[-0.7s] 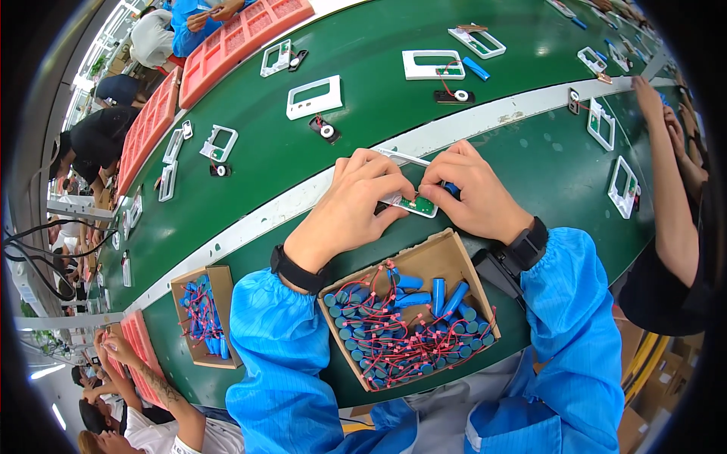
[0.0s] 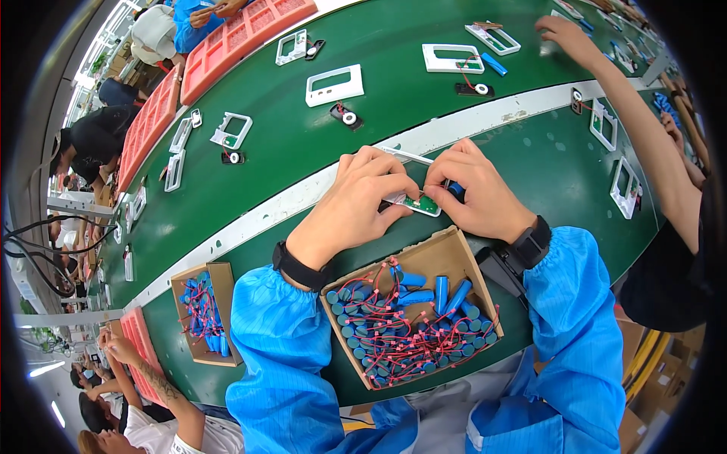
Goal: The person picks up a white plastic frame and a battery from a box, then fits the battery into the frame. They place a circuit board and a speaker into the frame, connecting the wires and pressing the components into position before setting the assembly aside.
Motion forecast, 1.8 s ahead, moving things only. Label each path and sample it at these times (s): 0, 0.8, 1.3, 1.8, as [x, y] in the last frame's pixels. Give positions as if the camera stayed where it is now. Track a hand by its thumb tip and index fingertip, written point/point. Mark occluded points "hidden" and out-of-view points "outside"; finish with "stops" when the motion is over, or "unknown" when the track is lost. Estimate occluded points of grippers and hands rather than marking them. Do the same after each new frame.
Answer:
white plastic frame with green circuit board: [416, 191] [395, 201] [357, 219] [375, 203]
blue cylindrical battery with wires: [456, 188] [436, 196] [395, 216] hidden
left hand: [402, 211]/[412, 199] [381, 220]/[389, 207] [345, 239]/[351, 225] [362, 225]/[366, 211]
right hand: [435, 190]/[435, 189] [414, 199]/[415, 198] [375, 218]/[375, 216] [393, 228]/[383, 213]

